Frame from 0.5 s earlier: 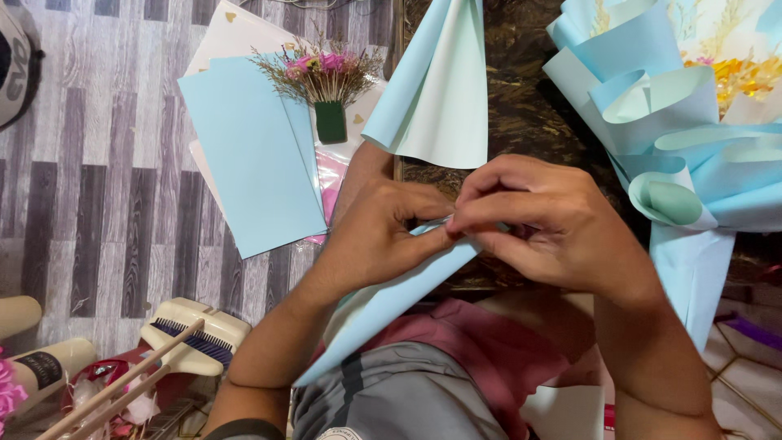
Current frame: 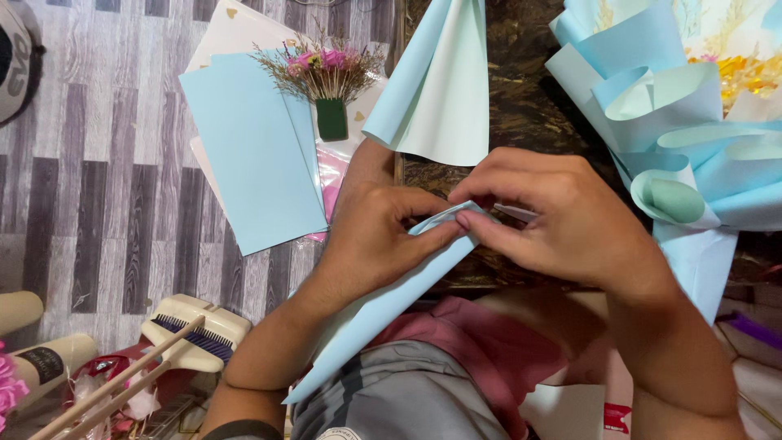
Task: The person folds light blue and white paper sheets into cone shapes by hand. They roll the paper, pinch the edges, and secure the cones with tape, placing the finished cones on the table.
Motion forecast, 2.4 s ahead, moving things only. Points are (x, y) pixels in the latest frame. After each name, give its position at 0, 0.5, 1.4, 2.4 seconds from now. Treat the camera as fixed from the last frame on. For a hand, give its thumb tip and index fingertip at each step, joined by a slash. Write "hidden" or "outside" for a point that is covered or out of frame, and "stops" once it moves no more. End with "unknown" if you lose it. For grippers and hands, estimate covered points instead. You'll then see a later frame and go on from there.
folded light blue paper sheet: (381, 302) (384, 292) (427, 279) (523, 169)
left hand: (460, 227)/(450, 203) (450, 232)/(448, 203) (485, 201)/(484, 192) (274, 207)/(268, 198)
right hand: (464, 219)/(456, 199) (459, 227)/(459, 211) (524, 196)/(511, 156) (548, 190)/(552, 154)

